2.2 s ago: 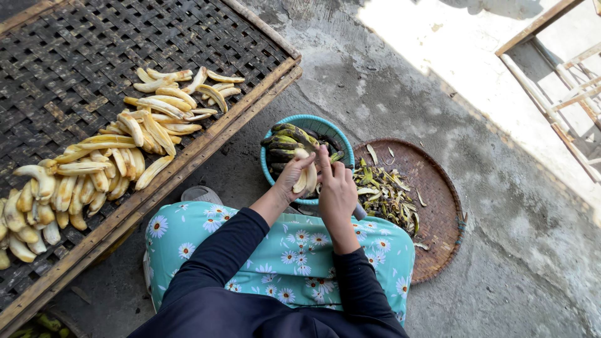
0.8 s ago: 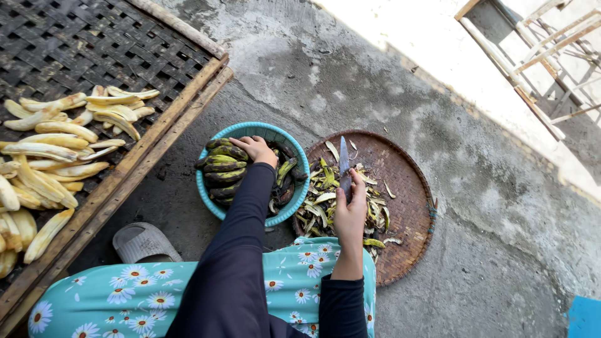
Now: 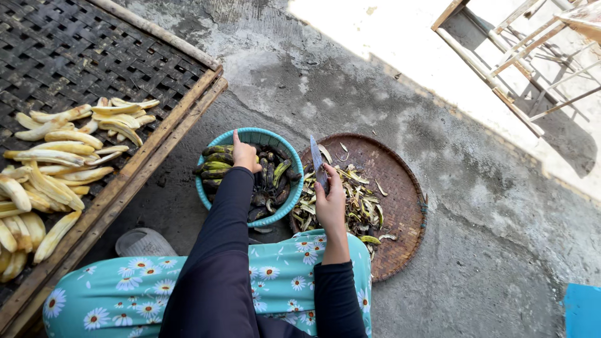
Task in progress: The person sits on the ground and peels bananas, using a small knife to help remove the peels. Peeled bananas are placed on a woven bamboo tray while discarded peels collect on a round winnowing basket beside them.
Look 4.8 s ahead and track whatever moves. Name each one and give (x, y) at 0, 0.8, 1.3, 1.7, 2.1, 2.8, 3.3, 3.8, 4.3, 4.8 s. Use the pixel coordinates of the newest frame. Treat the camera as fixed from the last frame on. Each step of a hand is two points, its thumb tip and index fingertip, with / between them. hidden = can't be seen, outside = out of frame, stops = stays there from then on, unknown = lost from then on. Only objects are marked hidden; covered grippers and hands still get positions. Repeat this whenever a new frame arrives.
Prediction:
small knife with dark handle: (319, 167) (320, 163) (326, 162) (323, 161) (295, 157) (261, 177) (257, 186) (358, 185) (304, 182) (290, 184)
single small banana: hidden hidden hidden hidden (265, 149) (232, 184) (244, 182) (283, 202) (273, 175) (259, 180)
left hand: (262, 170)/(245, 155) (266, 157)/(273, 150) (278, 194)/(278, 192) (282, 196)/(285, 193) (278, 145)/(263, 137) (250, 179)/(222, 177) (251, 175)/(257, 172) (272, 211)/(286, 201) (267, 183)/(272, 170) (246, 172)/(257, 168)
right hand: (317, 183)/(326, 165) (317, 178)/(326, 160) (322, 178)/(332, 163) (319, 178)/(328, 162) (297, 174)/(308, 153) (264, 191)/(265, 174) (262, 194)/(262, 182) (365, 172)/(384, 171) (301, 176)/(300, 170) (280, 182)/(279, 181)

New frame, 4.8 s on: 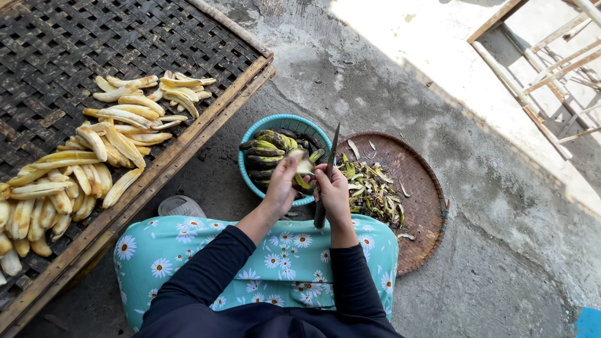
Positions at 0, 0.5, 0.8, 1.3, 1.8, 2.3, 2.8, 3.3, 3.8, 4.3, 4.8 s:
small knife with dark handle: (329, 172) (333, 170) (388, 178) (331, 164) (386, 185) (341, 173) (356, 181) (277, 187) (276, 184) (285, 172) (285, 162)
single small banana: (300, 165) (294, 161) (270, 153) (307, 182) (262, 150) (307, 171) (253, 155) (257, 158) (260, 161) (276, 173) (277, 170)
left hand: (290, 156)/(299, 154) (295, 157)/(297, 150) (269, 144)/(268, 137) (311, 174)/(309, 162) (263, 143)/(259, 133) (310, 173)/(312, 162) (234, 133)/(242, 120) (238, 132)/(255, 127) (242, 136)/(258, 134) (257, 147)/(273, 147) (268, 148)/(289, 142)
right hand: (319, 169)/(317, 168) (322, 167)/(321, 167) (374, 175)/(388, 165) (316, 168)/(316, 165) (374, 170)/(388, 163) (331, 165)/(329, 166) (368, 166)/(360, 154) (283, 197)/(275, 172) (280, 194)/(274, 170) (288, 185)/(282, 161) (294, 180)/(293, 151)

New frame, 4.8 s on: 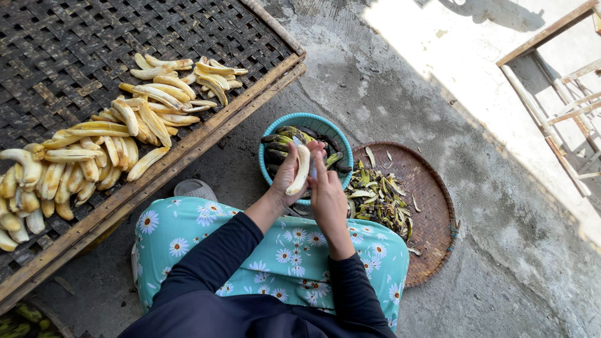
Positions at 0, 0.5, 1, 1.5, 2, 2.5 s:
small knife with dark handle: (308, 161) (362, 158) (388, 165) (384, 166) (375, 165) (372, 163)
single small banana: (301, 169) (262, 136) (198, 92) stops
left hand: (292, 145)/(313, 142) (256, 126)/(255, 129) (256, 77)/(242, 63) (323, 149)/(320, 141) (304, 166)/(303, 141) (298, 162)/(291, 146)
right hand: (314, 181)/(318, 152) (359, 175)/(379, 151) (380, 183)/(401, 167) (376, 185)/(391, 170) (369, 182)/(382, 166) (366, 180)/(379, 164)

